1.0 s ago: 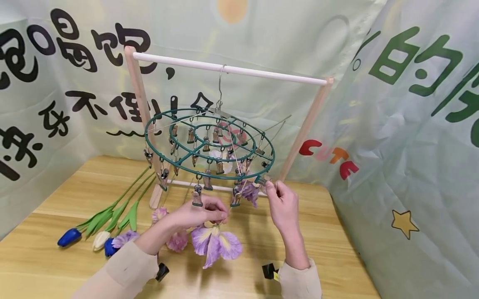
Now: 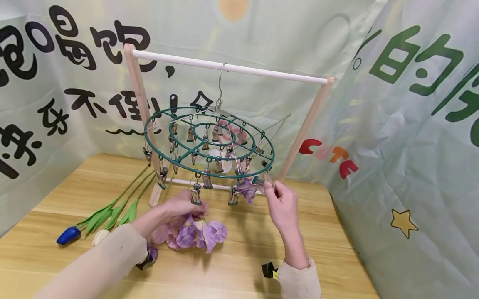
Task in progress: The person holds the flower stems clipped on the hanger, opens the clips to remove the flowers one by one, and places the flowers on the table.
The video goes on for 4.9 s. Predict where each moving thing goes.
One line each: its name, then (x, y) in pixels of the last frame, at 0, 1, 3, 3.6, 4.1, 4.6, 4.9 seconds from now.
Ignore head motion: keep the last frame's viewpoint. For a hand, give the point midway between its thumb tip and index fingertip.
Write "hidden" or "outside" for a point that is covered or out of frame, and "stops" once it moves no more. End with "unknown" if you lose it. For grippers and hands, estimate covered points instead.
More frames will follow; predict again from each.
purple iris flower: (204, 233) (205, 235) (207, 243) stops
purple iris flower: (247, 189) (247, 189) (246, 196) (246, 203) (243, 212) (240, 218) (239, 220)
left hand: (210, 213) (213, 221) (251, 170) (261, 181) (263, 190) (260, 197) (261, 197)
right hand: (275, 193) (271, 193) (270, 173) (276, 181) (272, 191) (268, 200) (268, 200)

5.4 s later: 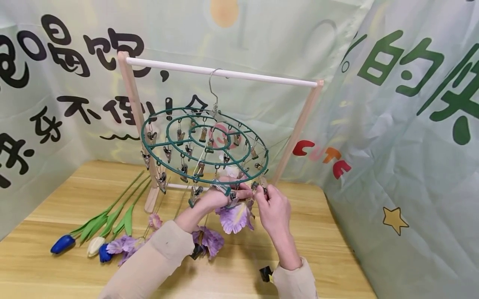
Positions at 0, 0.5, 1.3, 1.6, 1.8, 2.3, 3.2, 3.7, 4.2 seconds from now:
purple iris flower: (234, 216) (232, 226) (230, 241) (229, 237) (230, 229) (233, 225) (233, 233) stops
right hand: (267, 196) (272, 194) (279, 191) (280, 191) (279, 191) (278, 191) (276, 192) (273, 191) (274, 172)

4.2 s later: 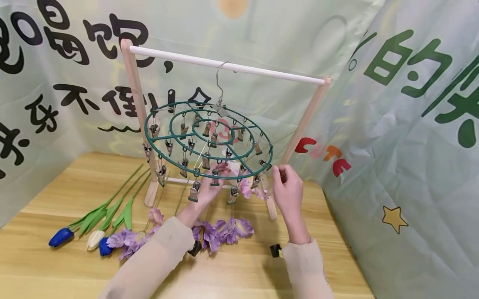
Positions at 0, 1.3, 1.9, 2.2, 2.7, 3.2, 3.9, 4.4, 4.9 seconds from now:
pink iris flower: (250, 189) (241, 194) (241, 201) (242, 206) (245, 211) (249, 214) stops
left hand: (232, 169) (253, 168) (254, 174) (254, 178) (257, 182) stops
right hand: (278, 169) (262, 168) (271, 166) (277, 168) (273, 174) stops

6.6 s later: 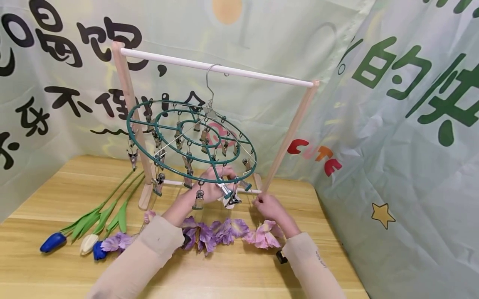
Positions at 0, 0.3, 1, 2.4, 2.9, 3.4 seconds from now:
green round clip hanger: hidden (191, 143) (191, 143) (195, 145) (205, 147) (203, 146)
white iris flower: (231, 200) (231, 200) (231, 200) (253, 212) (260, 211) (259, 210)
right hand: (259, 206) (258, 209) (264, 186) (279, 164) (293, 163) (291, 161)

